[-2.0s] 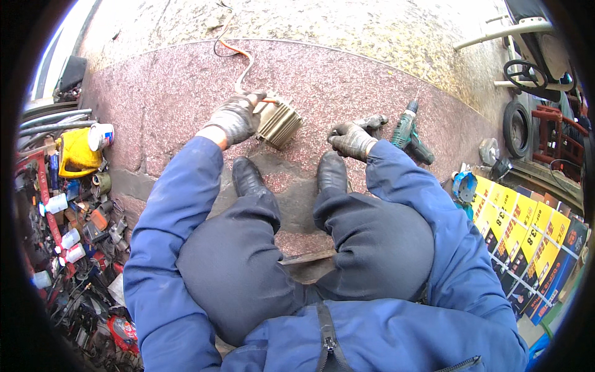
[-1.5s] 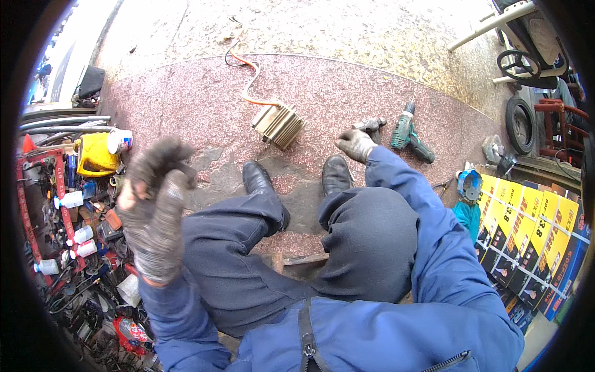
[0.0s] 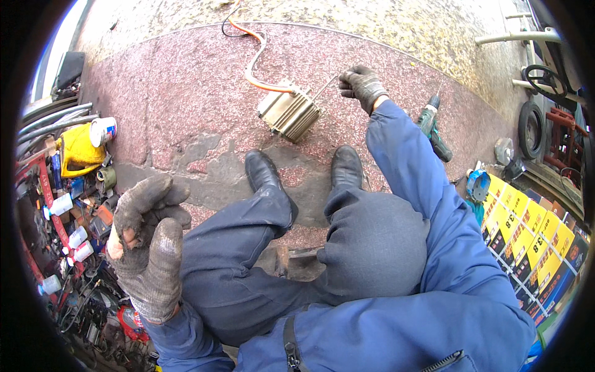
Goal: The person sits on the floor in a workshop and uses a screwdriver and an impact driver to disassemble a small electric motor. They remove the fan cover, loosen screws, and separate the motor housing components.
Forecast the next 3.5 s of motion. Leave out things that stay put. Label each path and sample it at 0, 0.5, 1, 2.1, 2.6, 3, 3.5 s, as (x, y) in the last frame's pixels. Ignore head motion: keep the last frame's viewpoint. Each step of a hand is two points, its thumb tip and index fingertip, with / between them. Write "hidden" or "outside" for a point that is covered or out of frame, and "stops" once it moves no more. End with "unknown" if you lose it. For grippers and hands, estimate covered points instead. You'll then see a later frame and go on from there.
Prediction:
bunch of long metal bolts: (326, 86) (338, 84) (328, 101) (300, 71) (302, 71) (303, 75) (333, 82)
left hand: (174, 223)/(158, 181) (179, 222)/(161, 177) (177, 222)/(161, 179) (176, 195)/(161, 162) (173, 185)/(161, 155) (179, 188)/(162, 157) (176, 199)/(161, 167)
right hand: (341, 71)/(340, 74) (343, 72)/(339, 75) (321, 106)/(320, 107) (289, 79)/(291, 81) (290, 81)/(292, 82) (303, 66)/(305, 69) (332, 61)/(330, 68)

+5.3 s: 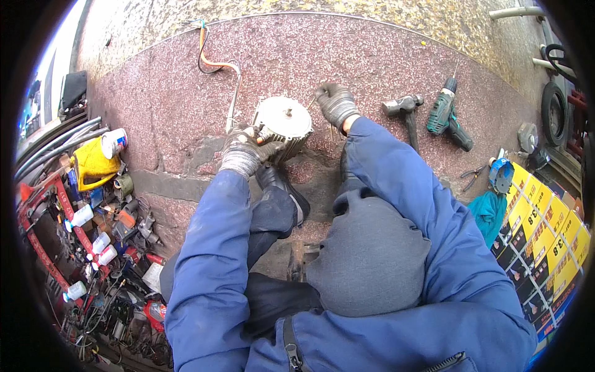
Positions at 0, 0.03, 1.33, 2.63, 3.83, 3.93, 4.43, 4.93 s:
finned metal electric motor with orange cable: (283, 127) (283, 128) (280, 134) (285, 128) (286, 124) (286, 125) (302, 119) (290, 114)
bunch of long metal bolts: (323, 110) (326, 108) (312, 89) hidden (303, 107) (310, 100) (374, 106) (440, 199)
left hand: (275, 148)/(261, 132) (275, 149)/(261, 133) (274, 166)/(254, 151) (287, 147)/(268, 130) (291, 142)/(269, 131) (290, 142)/(265, 133) (306, 124)/(294, 109) (276, 118)/(268, 91)
right hand: (316, 94)/(317, 93) (321, 88)/(321, 87) (283, 62)/(291, 62) (265, 99)/(278, 93) (271, 82)/(274, 81) (279, 72)/(282, 72) (377, 72)/(375, 74) (462, 190)/(462, 189)

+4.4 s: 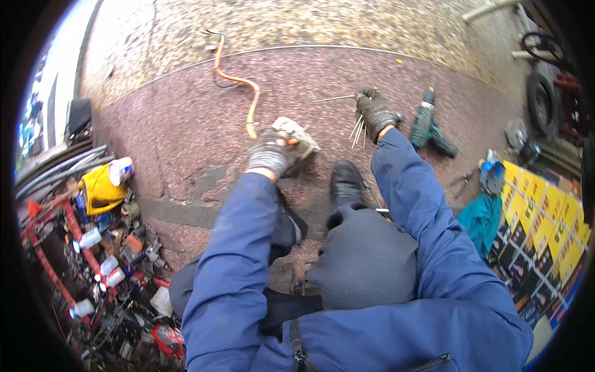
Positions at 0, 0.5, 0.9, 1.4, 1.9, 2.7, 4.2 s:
bunch of long metal bolts: (358, 128) (434, 208) (436, 207) (441, 194) (441, 194) hidden hidden
orange-handled screwdriver: hidden (388, 224) (388, 224) (388, 224) (381, 202) (359, 144) (332, 89)
left hand: (296, 150)/(285, 138) (269, 147)/(259, 123) (177, 172)/(155, 146) (159, 232)/(137, 208) (177, 249)/(154, 228) (338, 203)/(315, 177) (292, 126)/(289, 131)
right hand: (357, 96)/(356, 98) (454, 196)/(455, 196) (454, 206)/(455, 207) (400, 218)/(403, 211) (396, 229)/(396, 226) (368, 223)/(351, 196) (288, 133)/(293, 111)

